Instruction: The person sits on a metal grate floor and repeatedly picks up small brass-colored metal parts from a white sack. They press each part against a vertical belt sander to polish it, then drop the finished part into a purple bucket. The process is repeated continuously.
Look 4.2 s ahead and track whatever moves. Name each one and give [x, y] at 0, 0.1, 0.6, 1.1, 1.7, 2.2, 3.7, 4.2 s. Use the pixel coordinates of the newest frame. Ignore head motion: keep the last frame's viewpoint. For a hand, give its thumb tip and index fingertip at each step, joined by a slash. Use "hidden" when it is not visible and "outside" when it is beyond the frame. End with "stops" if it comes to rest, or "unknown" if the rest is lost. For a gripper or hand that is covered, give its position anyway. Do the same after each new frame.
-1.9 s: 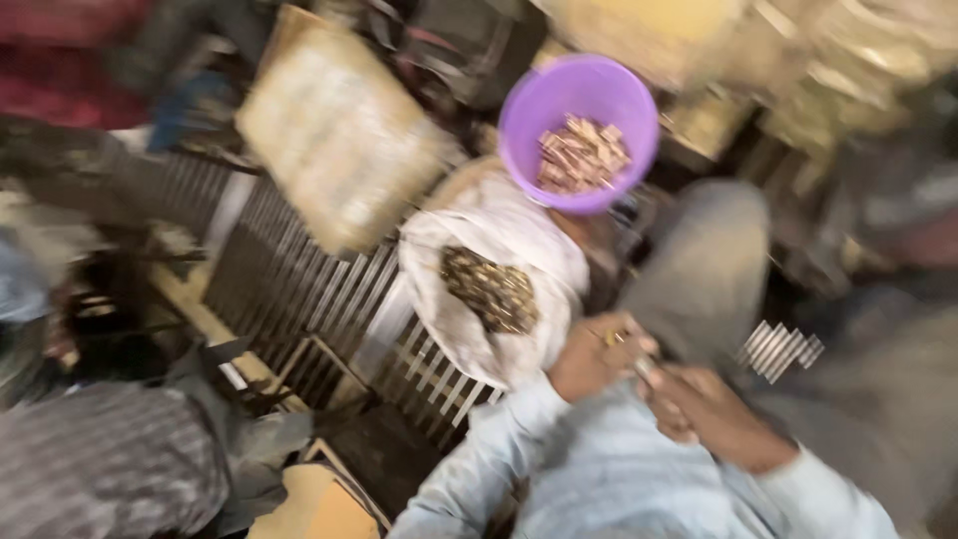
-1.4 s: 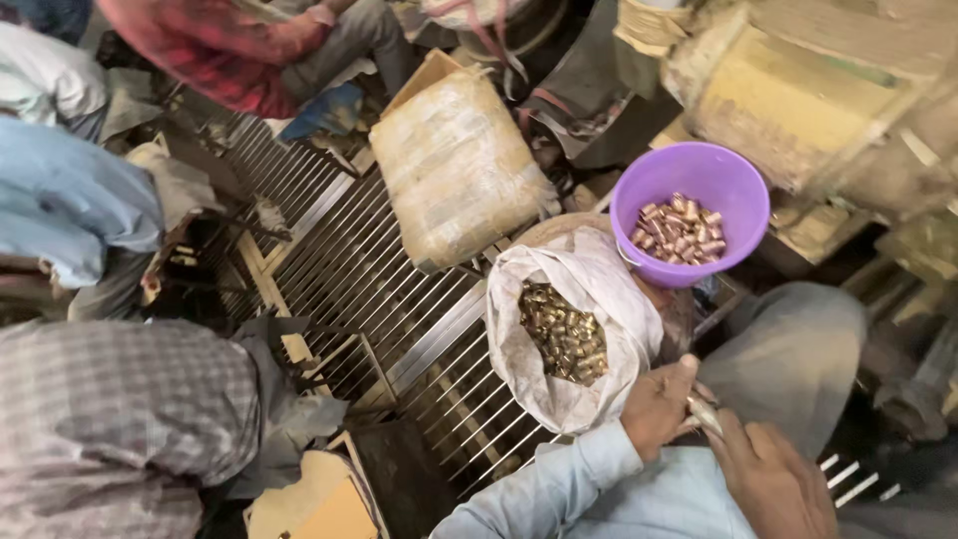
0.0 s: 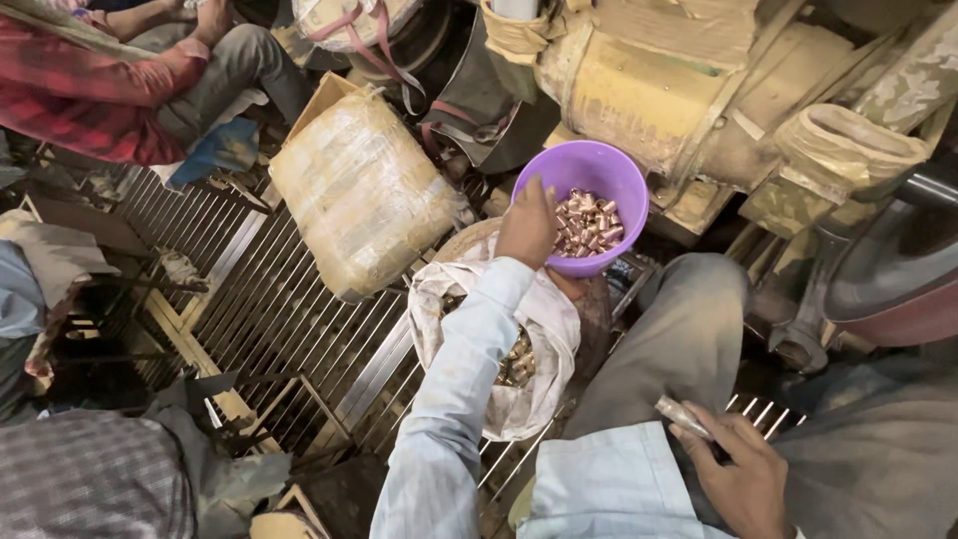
tape-wrapped holder rod: [686, 418] [682, 421] [692, 409] [687, 409] [698, 397] [738, 437] [755, 457] [779, 451]
yellow cloth grip pad: hidden hidden hidden hidden [475, 323] [666, 411] [720, 416] [731, 412]
small brass fitting: hidden hidden hidden hidden hidden [711, 443] [726, 432] [753, 430]
left hand: [553, 190]/[537, 175] [542, 186]/[529, 171] [483, 313]/[473, 310] [496, 315]/[495, 307] [496, 322]/[494, 312] [692, 438]/[692, 427] [724, 406]/[740, 425] [740, 414]/[743, 417]
right hand: [678, 429]/[693, 401] [676, 431]/[690, 402] [694, 426]/[686, 404] [679, 412]/[670, 389] [696, 395]/[684, 375] [727, 447]/[708, 421] [732, 450]/[749, 433] [771, 461]/[796, 437]

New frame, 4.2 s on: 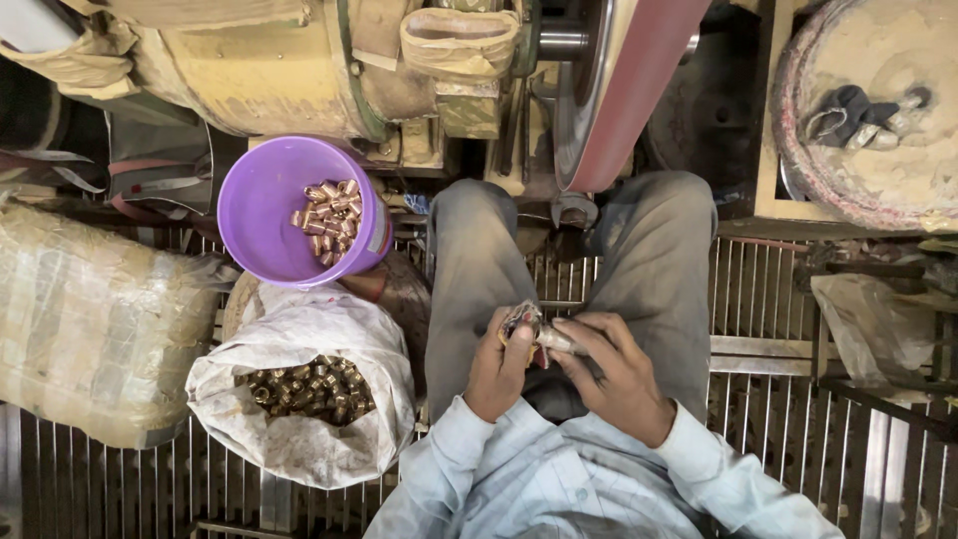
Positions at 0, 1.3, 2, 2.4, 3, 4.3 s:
tape-wrapped holder rod: [560, 341] [540, 320] [577, 301] [591, 300] [599, 223] [598, 203]
yellow cloth grip pad: [521, 326] [510, 312] [520, 318] [549, 297] [570, 237] [571, 219]
small brass fitting: [539, 334] hidden [547, 298] [562, 296] [579, 220] [575, 198]
left hand: [525, 326]/[534, 322] [522, 297]/[520, 294] [506, 290]/[535, 284] [557, 310]/[558, 277] [574, 229]/[586, 224] [575, 208]/[587, 207]
right hand: [561, 351]/[563, 323] [546, 299]/[547, 325] [584, 318]/[586, 287] [591, 312]/[590, 284] [609, 236]/[609, 212] [605, 209]/[605, 196]

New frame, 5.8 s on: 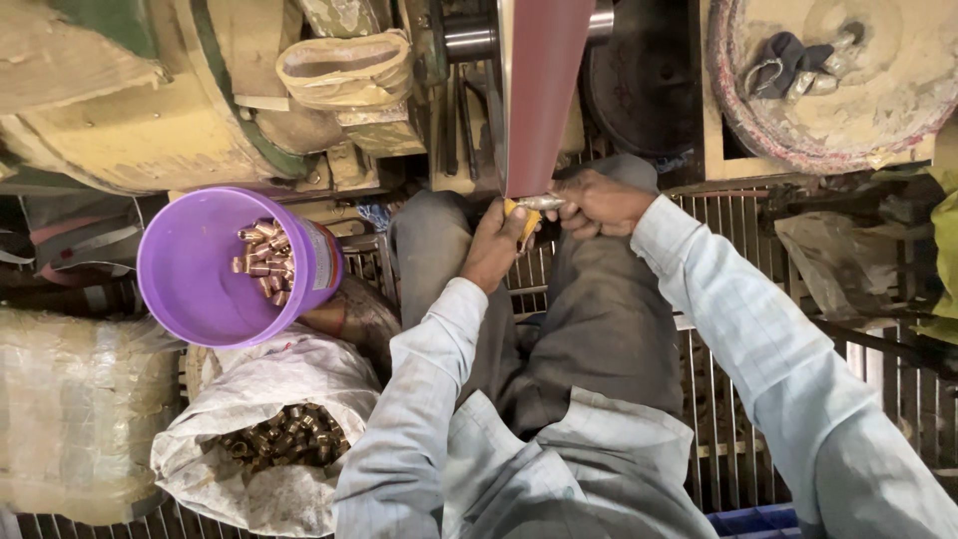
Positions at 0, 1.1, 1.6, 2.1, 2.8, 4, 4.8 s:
right hand: [550, 183]/[554, 211] [550, 210]/[545, 192] [546, 197]/[548, 196] [544, 184]/[553, 207] [547, 188]/[545, 204] [551, 212]/[547, 193] [550, 189]/[554, 216]

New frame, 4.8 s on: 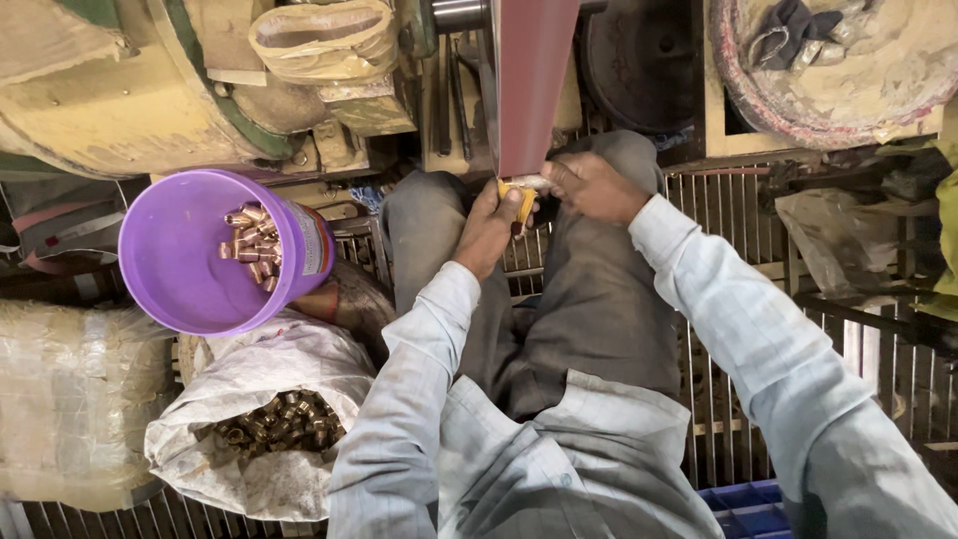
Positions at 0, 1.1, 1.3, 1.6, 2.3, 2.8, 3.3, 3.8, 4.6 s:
tape-wrapped holder rod: [537, 183] [534, 181] [534, 180] [537, 180] [539, 181] [531, 183] [534, 243] [464, 357] [460, 349]
yellow cloth grip pad: [519, 201] [515, 200] [517, 199] [518, 197] [517, 200] [518, 199] [493, 250] [426, 359] [320, 369]
small brass fitting: [516, 181] [512, 179] [514, 180] [516, 179] [514, 180] [513, 182] [499, 231] [432, 348] hidden
left hand: [517, 189]/[529, 182] [515, 190]/[528, 183] [516, 189]/[528, 183] [515, 188]/[527, 183] [516, 191]/[529, 183] [515, 190]/[527, 185] [492, 244]/[499, 215] [432, 363]/[440, 326] [300, 358]/[318, 348]
right hand: [545, 167]/[551, 194] [549, 185]/[545, 173] [547, 178]/[549, 176] [547, 166]/[551, 196] [544, 190]/[539, 167] [544, 173]/[553, 191] [551, 207]/[540, 269] [465, 377]/[462, 342] [479, 349]/[481, 378]

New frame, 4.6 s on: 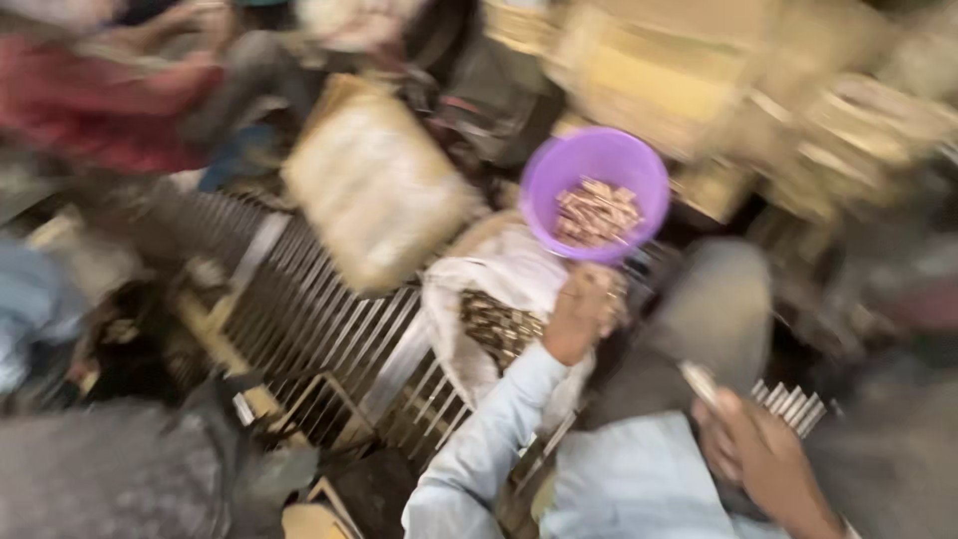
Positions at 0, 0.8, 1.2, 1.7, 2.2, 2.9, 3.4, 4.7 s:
tape-wrapped holder rod: [700, 385] [728, 368] [714, 378] [706, 380] [691, 373] [743, 386] [803, 409] [787, 432]
yellow cloth grip pad: [612, 299] [636, 302] [555, 344] [532, 325] [514, 311] [640, 367] [718, 412] [721, 408]
small brass fitting: hidden hidden hidden hidden hidden [677, 366] [766, 423] [753, 406]
left hand: [613, 281]/[621, 286] [643, 292]/[649, 286] [543, 325]/[555, 316] [535, 304]/[524, 296] [524, 316]/[510, 307] [682, 383]/[670, 354] [761, 440]/[764, 423] [744, 409]/[755, 400]
right hand: [722, 400]/[696, 421] [737, 384]/[733, 374] [724, 395]/[708, 383] [716, 388]/[701, 381] [698, 380]/[682, 370] [752, 407]/[754, 374] [810, 430]/[806, 399] [781, 456]/[811, 427]

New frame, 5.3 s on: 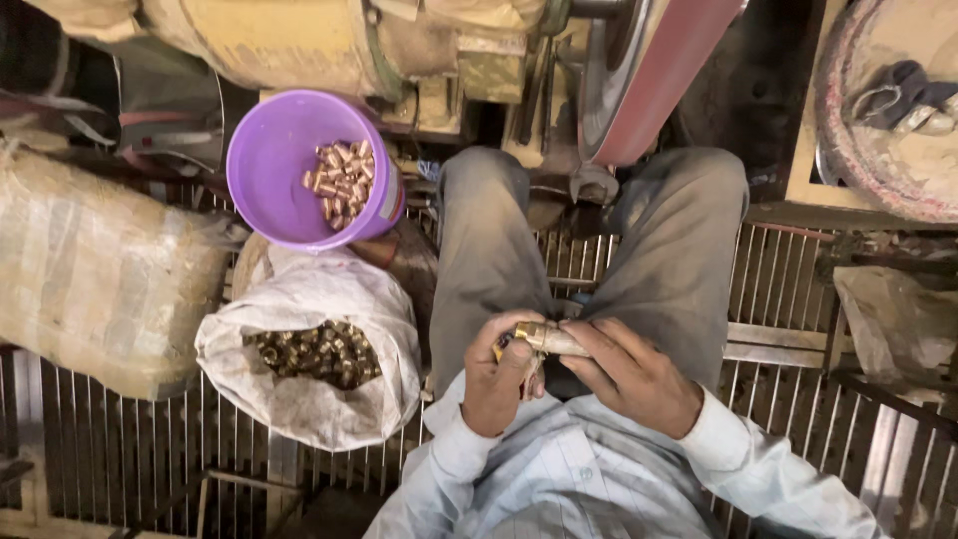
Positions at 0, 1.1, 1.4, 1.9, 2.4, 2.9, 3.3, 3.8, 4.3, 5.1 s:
tape-wrapped holder rod: [564, 343] [551, 323] [552, 321] [549, 312] [607, 321] [604, 310] [620, 246] [615, 240] [626, 235] [622, 176]
yellow cloth grip pad: [512, 352] hidden hidden hidden [516, 318] [565, 307] [577, 244] [583, 232] [581, 228] [586, 183]
small brass fitting: [530, 332] hidden hidden hidden [576, 311] [577, 307] [592, 240] [593, 233] [597, 226] [599, 172]
left hand: [522, 344]/[537, 323] [537, 293]/[536, 298] [531, 294]/[533, 298] [529, 287]/[535, 296] [502, 296]/[518, 273] [578, 328]/[580, 284] [591, 258]/[595, 234] [595, 248]/[597, 216] [598, 242]/[602, 210] [603, 182]/[613, 185]
right hand: [568, 365]/[572, 326] [551, 344]/[569, 325] [546, 335]/[558, 327] [554, 310]/[556, 338] [608, 341]/[605, 315] [613, 328]/[605, 295] [624, 257]/[625, 229] [634, 245]/[627, 227] [631, 249]/[634, 221] [632, 181]/[632, 170]

